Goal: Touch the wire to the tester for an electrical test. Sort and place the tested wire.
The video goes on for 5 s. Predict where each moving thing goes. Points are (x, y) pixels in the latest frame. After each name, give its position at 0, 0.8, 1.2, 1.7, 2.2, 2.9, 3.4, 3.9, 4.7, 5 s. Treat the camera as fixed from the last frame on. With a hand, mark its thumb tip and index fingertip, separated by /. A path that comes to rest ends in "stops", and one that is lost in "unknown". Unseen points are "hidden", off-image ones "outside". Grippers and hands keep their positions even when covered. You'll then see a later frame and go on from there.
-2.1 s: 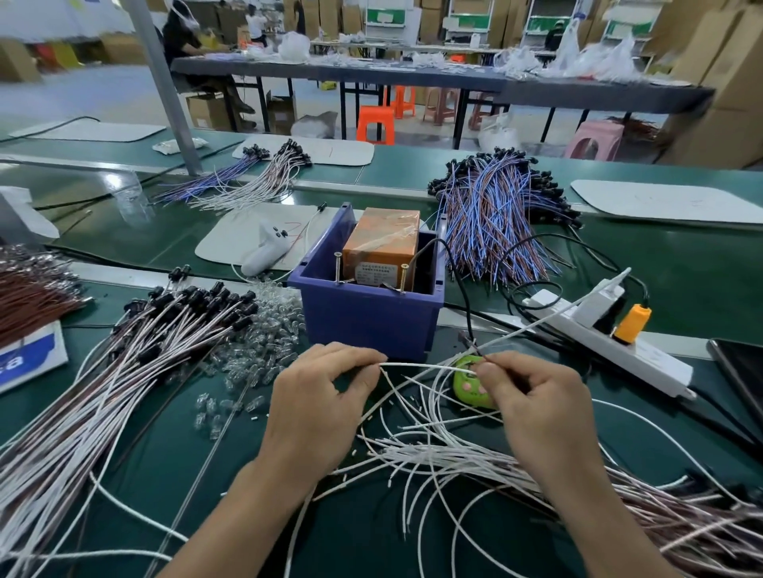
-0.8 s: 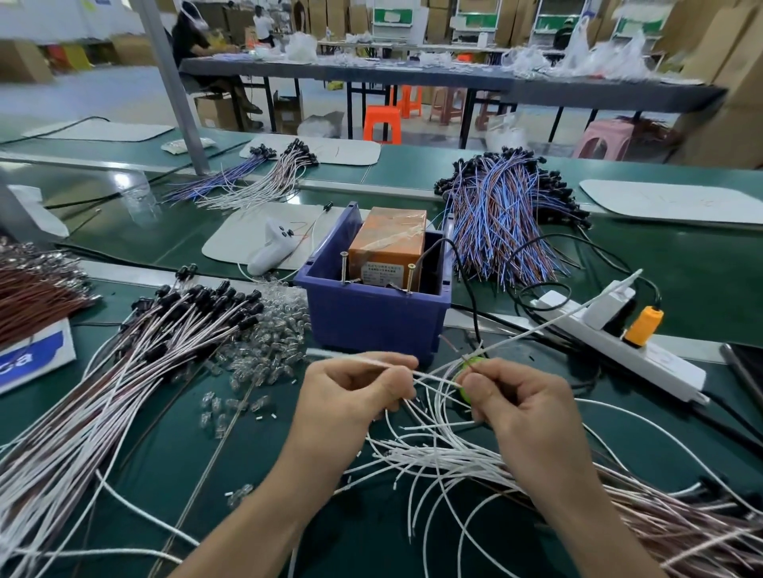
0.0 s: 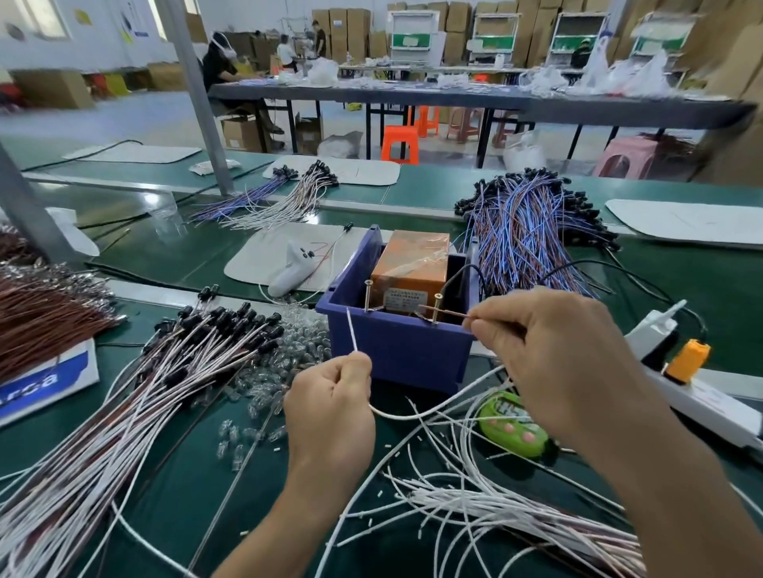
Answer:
white and brown wire with bulb socket: (453, 398) (459, 421) (463, 420) (464, 420) (475, 428) (584, 508) hidden hidden hidden hidden
left hand: (360, 367)/(344, 403) (381, 356)/(362, 407) (379, 355)/(362, 406) (379, 358)/(363, 408) (363, 354)/(352, 404) (467, 418)/(465, 461) (509, 515)/(510, 457) (524, 536)/(529, 434) (517, 524)/(515, 467) (491, 454)/(503, 432)
right hand: (474, 318)/(471, 328) (475, 319)/(479, 327) (474, 315)/(477, 326) (464, 313)/(469, 324) (490, 343)/(494, 356) (681, 506)/(684, 530) (637, 446)/(628, 403) (611, 504)/(582, 487) (600, 500)/(607, 529) (606, 505)/(601, 520)

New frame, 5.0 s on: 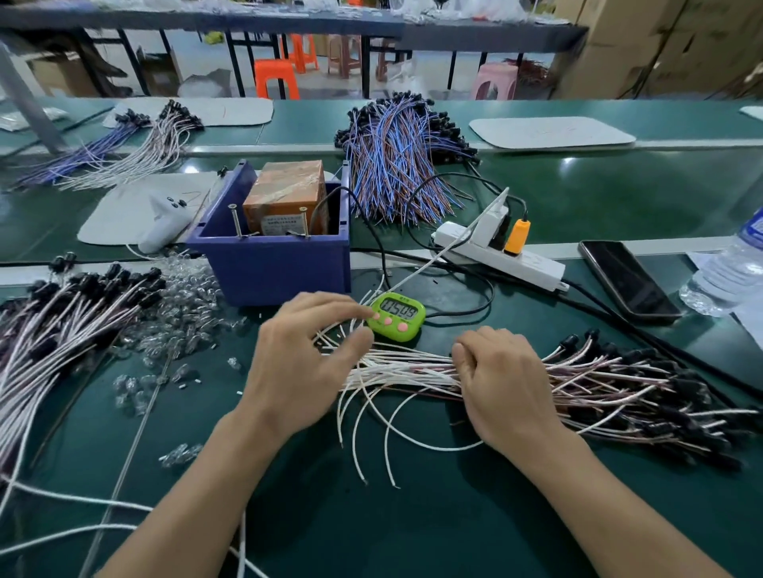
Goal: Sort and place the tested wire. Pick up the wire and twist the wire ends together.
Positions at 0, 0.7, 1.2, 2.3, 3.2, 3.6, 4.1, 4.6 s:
white and brown wire with bulb socket: hidden hidden hidden hidden (57, 339) outside (340, 299) (322, 305)
left hand: (366, 329)/(374, 310) (22, 415)/(55, 399) (9, 455)/(7, 444) outside outside outside (264, 300)/(274, 307) (317, 311)/(322, 297)
right hand: (463, 349)/(461, 361) (95, 463)/(160, 432) (49, 469)/(99, 458) (49, 318)/(32, 334) outside outside (392, 304)/(375, 311) (332, 311)/(309, 315)

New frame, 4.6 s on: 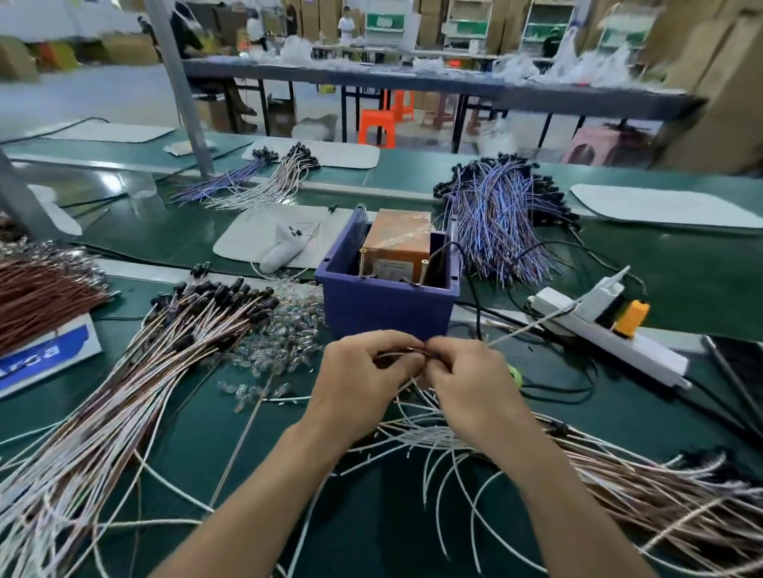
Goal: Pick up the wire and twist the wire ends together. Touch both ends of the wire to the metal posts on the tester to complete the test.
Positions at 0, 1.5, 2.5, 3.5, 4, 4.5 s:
white and brown wire with bulb socket: (423, 354) (454, 366) (464, 357) (488, 351) (420, 384) (408, 379)
left hand: (418, 358)/(426, 347) (394, 359)/(399, 363) (428, 383)/(431, 375) (374, 342)/(380, 338) (373, 321)/(393, 344) (373, 305)/(387, 334)
right hand: (432, 361)/(409, 361) (497, 449)/(489, 433) (442, 368)/(438, 380) (478, 346)/(472, 350) (458, 312)/(454, 321) (446, 293)/(446, 302)

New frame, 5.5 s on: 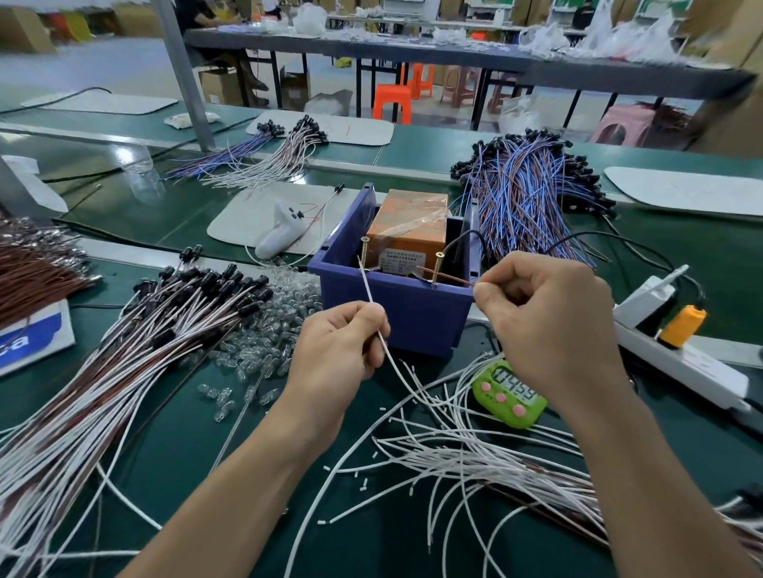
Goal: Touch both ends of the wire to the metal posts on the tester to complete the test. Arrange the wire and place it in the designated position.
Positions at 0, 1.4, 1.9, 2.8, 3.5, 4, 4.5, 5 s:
white and brown wire with bulb socket: (423, 399) (442, 418) (518, 423) hidden hidden hidden hidden hidden
left hand: (378, 307)/(390, 337) (439, 335)/(440, 331) (395, 325)/(404, 331) (412, 373)/(414, 356) (497, 527)/(505, 422) (472, 489)/(480, 435) (430, 392)/(441, 353) (376, 350)/(398, 341)
right hand: (476, 286)/(476, 300) (443, 405)/(444, 429) (578, 412)/(586, 447) (591, 500)/(586, 430) (610, 535)/(597, 463) (527, 510)/(532, 448) (518, 507)/(524, 460) (441, 466)/(463, 472)

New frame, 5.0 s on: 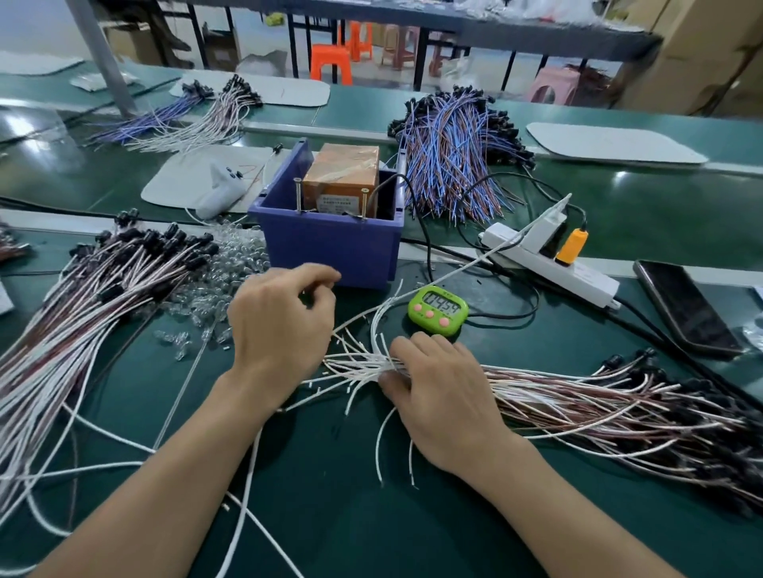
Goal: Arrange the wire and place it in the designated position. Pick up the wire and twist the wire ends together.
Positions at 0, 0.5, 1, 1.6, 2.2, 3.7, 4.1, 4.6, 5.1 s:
white and brown wire with bulb socket: hidden hidden hidden hidden hidden (383, 296) (405, 288) (369, 300) (382, 302)
left hand: (317, 280)/(337, 271) (150, 253)/(174, 257) (38, 366)/(68, 344) (68, 343)/(75, 305) (74, 318)/(55, 275) (331, 299)/(346, 315) (347, 315)/(358, 316) (360, 310)/(366, 330) (365, 322)/(370, 335)
right hand: (381, 369)/(399, 372) (195, 331)/(159, 317) (127, 332)/(124, 330) (110, 349)/(112, 353) (116, 262)/(77, 261) (451, 333)/(449, 341) (479, 304)/(471, 309) (364, 336)/(346, 303) (379, 316)/(368, 310)

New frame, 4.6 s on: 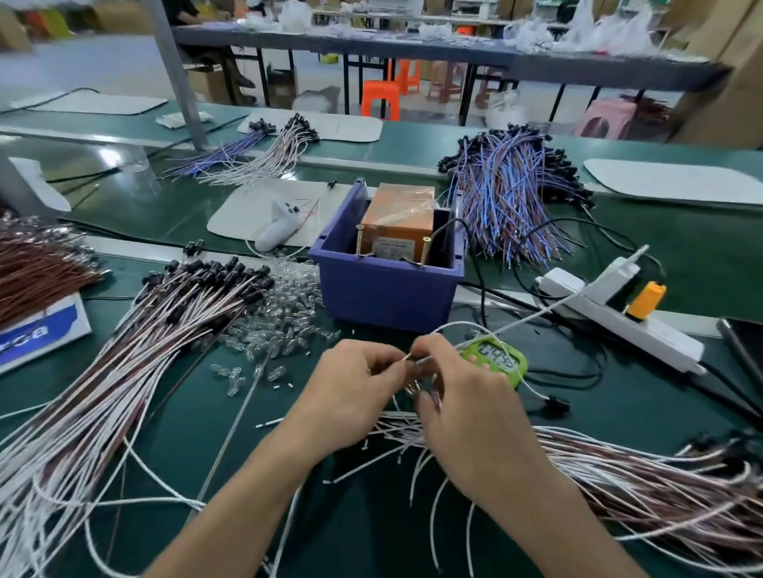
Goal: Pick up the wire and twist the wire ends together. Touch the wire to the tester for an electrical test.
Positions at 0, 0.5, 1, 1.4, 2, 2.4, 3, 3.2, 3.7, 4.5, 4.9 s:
white and brown wire with bulb socket: (423, 352) (438, 355) (501, 347) (504, 349) (478, 357) (492, 343) (478, 343) (484, 332) (451, 330) (460, 330) (459, 329)
left hand: (412, 360)/(419, 382) (419, 375)/(422, 387) (390, 347)/(391, 337) (354, 325)/(357, 310) (369, 332)/(379, 314) (362, 340)/(344, 296) (382, 318)/(396, 313) (377, 287)/(393, 297) (380, 273)/(402, 295) (388, 276)/(404, 297) (387, 275)/(408, 295)
right hand: (417, 389)/(401, 355) (436, 372)/(424, 365) (510, 334)/(504, 343) (514, 342)/(508, 348) (481, 351)/(478, 363) (506, 340)/(502, 345) (492, 344)/(488, 354) (494, 330)/(486, 330) (457, 275)/(459, 284) (457, 275)/(460, 285) (453, 276)/(454, 280)

